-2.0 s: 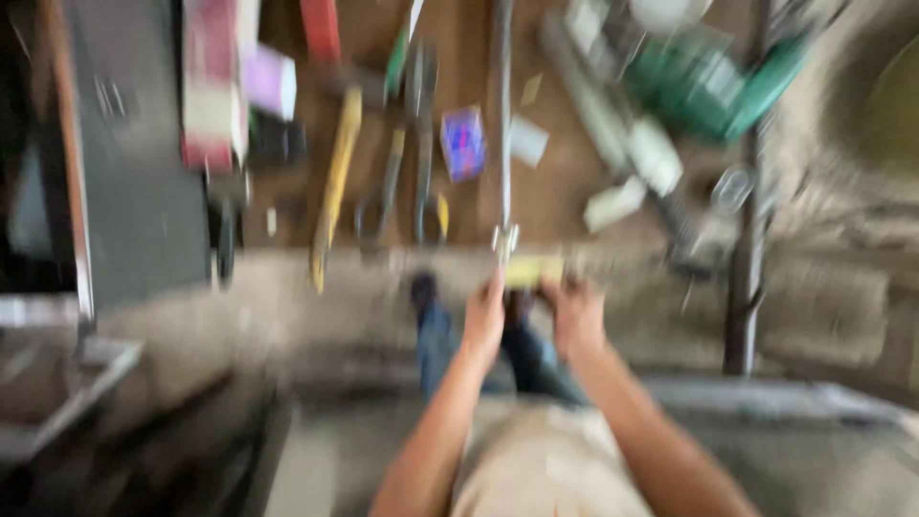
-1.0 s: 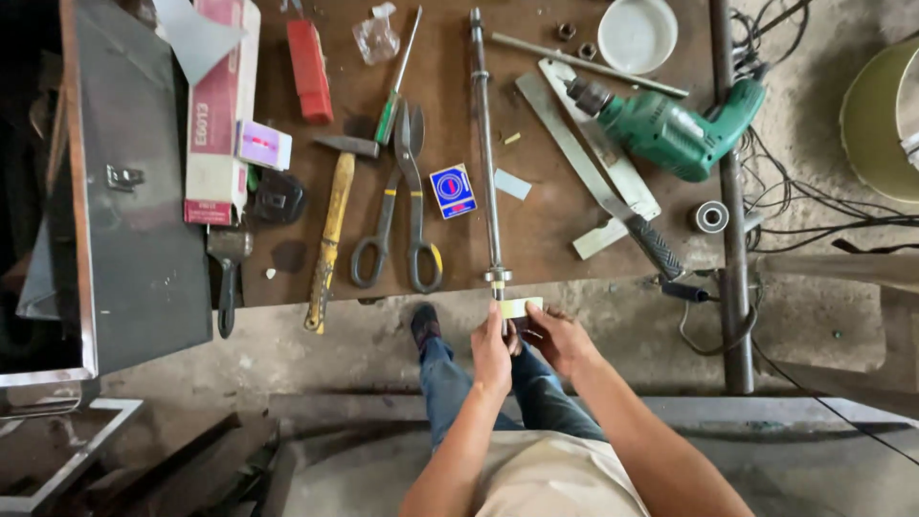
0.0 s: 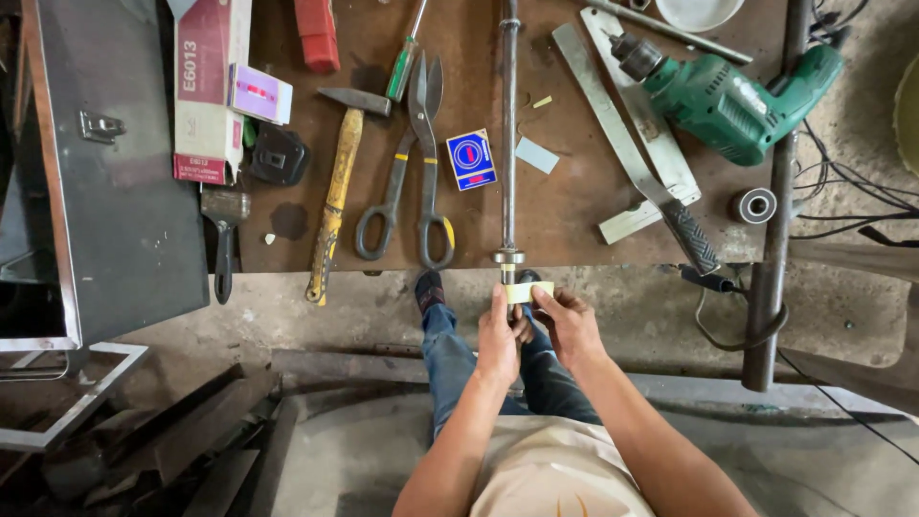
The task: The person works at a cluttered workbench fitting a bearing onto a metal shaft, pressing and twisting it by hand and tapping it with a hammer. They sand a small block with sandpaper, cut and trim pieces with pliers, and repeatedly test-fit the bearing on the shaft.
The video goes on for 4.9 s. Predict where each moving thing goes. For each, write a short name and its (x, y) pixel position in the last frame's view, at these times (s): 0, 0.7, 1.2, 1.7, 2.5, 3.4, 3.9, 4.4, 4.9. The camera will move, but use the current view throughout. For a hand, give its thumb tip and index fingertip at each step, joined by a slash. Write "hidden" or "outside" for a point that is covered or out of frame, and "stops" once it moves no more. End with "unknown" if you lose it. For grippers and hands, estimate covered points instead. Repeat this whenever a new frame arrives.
right hand: (540, 291)/(538, 293) (540, 301)/(540, 305) (540, 302)/(544, 306) (527, 299)/(519, 318) (532, 302)/(530, 307) stops

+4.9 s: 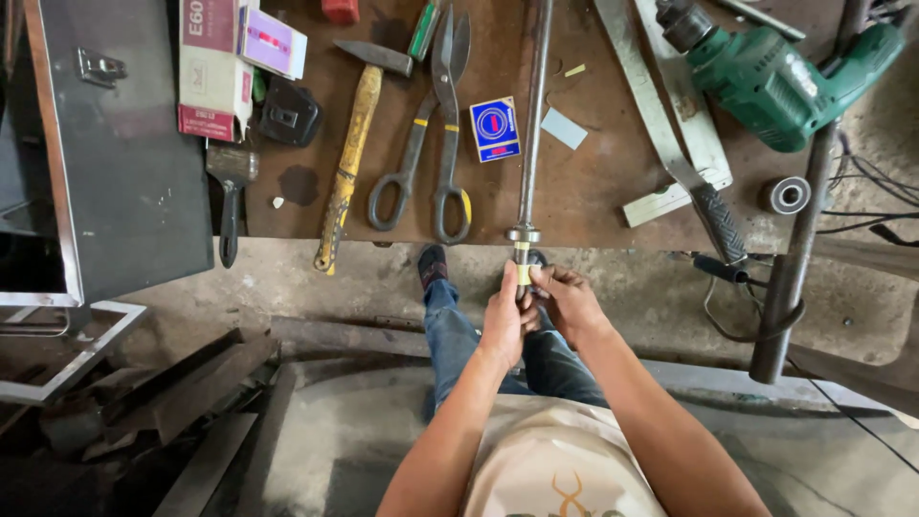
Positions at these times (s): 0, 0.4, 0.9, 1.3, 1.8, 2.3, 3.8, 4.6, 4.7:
small yellowish metal shim strip: (524, 274) (522, 277) (519, 277) (525, 328) (596, 315) (626, 347) (520, 258) stops
left hand: (506, 266)/(519, 304) (504, 269)/(522, 300) (503, 269)/(518, 303) (512, 330)/(518, 327) (592, 340)/(592, 299) (628, 391)/(640, 339) (503, 251)/(526, 261) (503, 254)/(524, 276) (504, 255)/(525, 277)
right hand: (535, 273)/(535, 282) (534, 275)/(533, 281) (532, 275)/(527, 288) (540, 323)/(535, 331) (615, 326)/(608, 317) (653, 347)/(653, 333) (534, 258)/(531, 268) stops

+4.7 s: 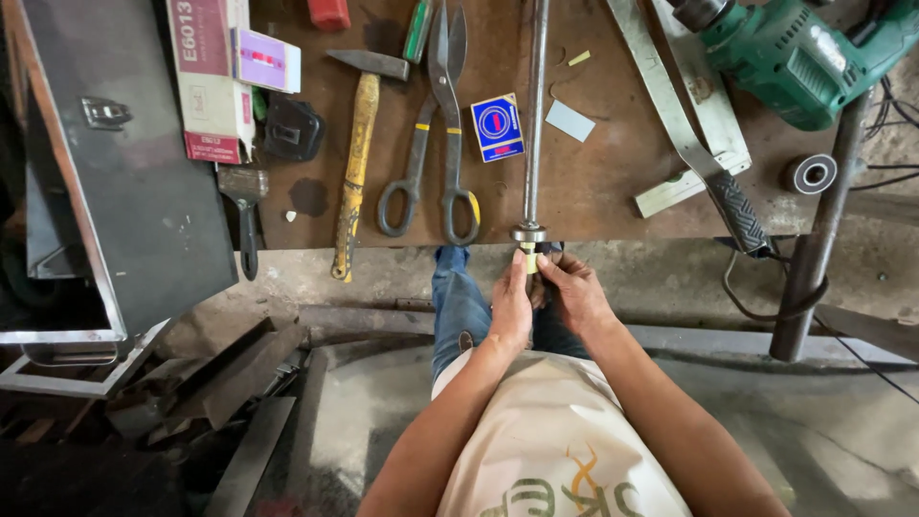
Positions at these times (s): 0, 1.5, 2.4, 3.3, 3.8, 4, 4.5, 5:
small yellowish metal shim strip: (530, 263) (367, 238) (409, 67) (632, 76) (627, 80) (629, 82) (627, 87) (617, 86)
tin snips with black and yellow handles: (438, 122) (438, 122) (602, 264) (625, 313) (626, 314) (625, 315) (625, 310) (622, 308)
left hand: (516, 255)/(538, 275) (381, 257)/(356, 221) (362, 78)/(387, 46) (591, 85)/(623, 31) (589, 88)/(623, 38) (588, 89)/(622, 38) (588, 95)/(620, 43) (579, 97)/(612, 45)
right hand: (543, 259)/(541, 268) (434, 209)/(481, 161) (580, 363)/(570, 342) (619, 446)/(592, 299) (616, 433)/(594, 298) (613, 430)/(590, 311) (599, 408)/(591, 318) (587, 387)/(591, 324)

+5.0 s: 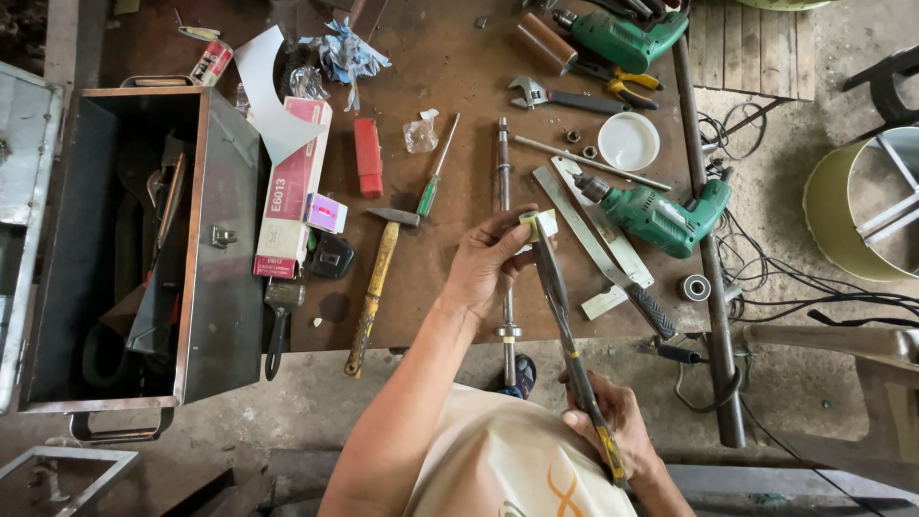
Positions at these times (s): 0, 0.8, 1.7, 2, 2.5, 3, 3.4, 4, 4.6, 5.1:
small yellowish metal shim strip: (538, 225) (507, 223) (398, 237) (459, 375) (501, 382) (494, 358) (493, 360) (494, 363) (484, 422) (476, 339)
tin snips with black and yellow handles: (570, 348) (541, 333) (472, 193) (474, 185) (505, 213) stops
left hand: (522, 230)/(533, 210) (491, 226)/(501, 212) (387, 242)/(397, 232) (461, 379)/(466, 374) (493, 381)/(502, 378) (484, 359)/(493, 356) (484, 361)/(491, 354) (488, 362)/(493, 358) (476, 416)/(488, 413) (462, 340)/(480, 330)
right hand: (562, 416)/(560, 385) (544, 387)/(550, 380) (502, 245)/(532, 226) (521, 238)/(530, 209) (544, 378)/(543, 374) (505, 357)/(497, 355) (503, 357)/(497, 359) (502, 359)/(498, 363) (527, 368)/(532, 362) (468, 361)/(470, 314)

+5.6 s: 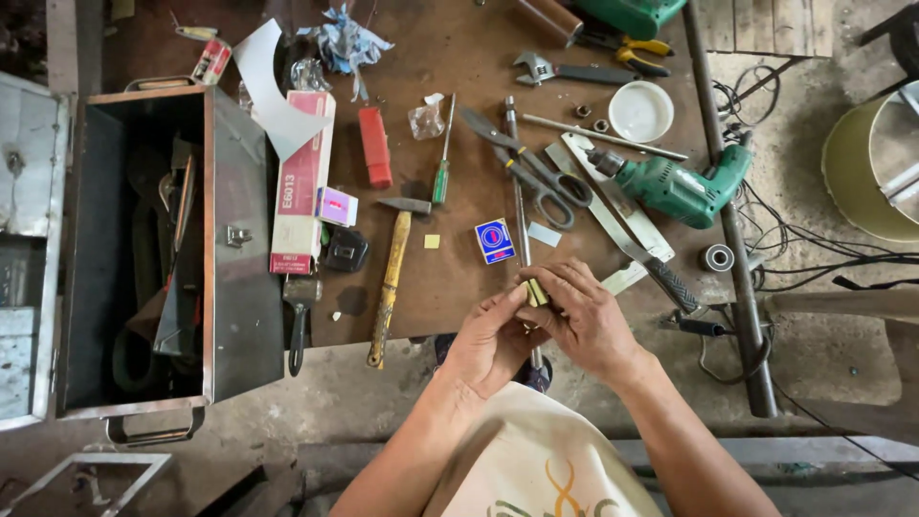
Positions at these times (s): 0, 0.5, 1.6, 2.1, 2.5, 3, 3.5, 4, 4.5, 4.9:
small yellowish metal shim strip: (536, 293) (544, 289) (530, 369) (527, 352) (527, 338) (522, 335) (527, 353) (501, 330) (450, 229) (439, 188)
tin snips with black and yellow handles: (524, 161) (524, 161) (524, 161) (524, 161) (524, 161) (524, 161) (524, 161) (524, 161) (495, 133) (510, 181)
left hand: (514, 291)/(531, 290) (523, 286)/(541, 302) (522, 368)/(532, 371) (519, 349)/(528, 345) (518, 338)/(526, 338) (516, 332)/(524, 335) (518, 347)/(528, 351) (491, 330)/(508, 327) (441, 234)/(452, 219) (426, 195)/(437, 178)
right hand: (521, 311)/(525, 271) (534, 300)/(546, 269) (541, 369)/(534, 367) (539, 349)/(530, 345) (538, 336)/(525, 339) (533, 337)/(527, 339) (538, 349)/(533, 352) (560, 259)/(560, 250) (542, 185)/(546, 143) (546, 272)/(556, 258)

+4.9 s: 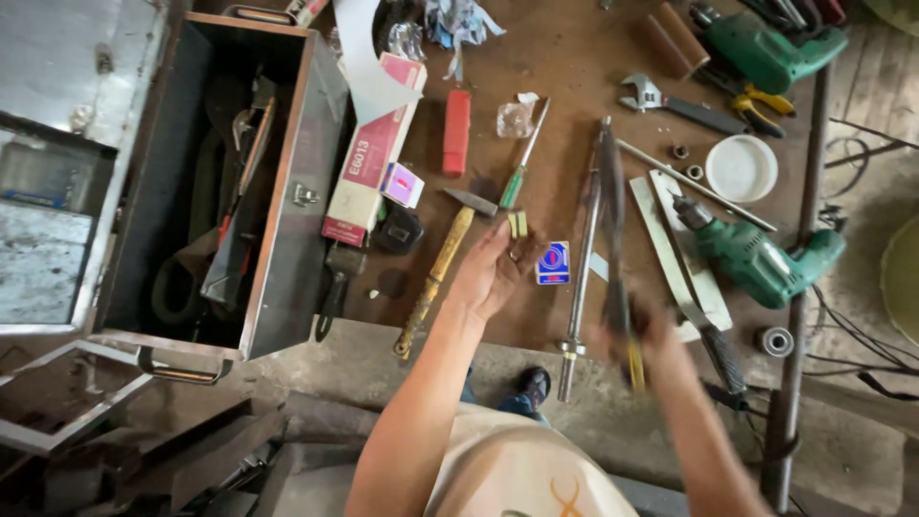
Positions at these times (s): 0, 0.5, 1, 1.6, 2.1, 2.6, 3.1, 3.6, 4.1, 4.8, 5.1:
small yellowish metal shim strip: (517, 224) (592, 228) (615, 249) (619, 250) (619, 253) (619, 253) (615, 258) (596, 257) (575, 249) (530, 394) (540, 393)
tin snips with black and yellow handles: (617, 266) (602, 379) (616, 380) (617, 380) (619, 381) (618, 382) (611, 384) (602, 377) (602, 384) (632, 264) (632, 264)
left hand: (501, 229)/(518, 212) (577, 229)/(596, 214) (601, 249)/(622, 234) (603, 252)/(628, 236) (606, 253)/(629, 238) (605, 255)/(628, 239) (604, 260)/(623, 243) (585, 257)/(604, 246) (566, 250)/(577, 238) (526, 390)/(530, 391) (535, 389)/(543, 388)
right hand: (597, 335)/(609, 318) (609, 468)/(576, 407) (625, 472)/(582, 412) (615, 465)/(587, 408) (618, 465)/(585, 410) (612, 460)/(587, 417) (592, 444)/(585, 427) (584, 432)/(582, 434) (602, 457)/(582, 426) (624, 345)/(633, 327) (560, 400)/(552, 395)

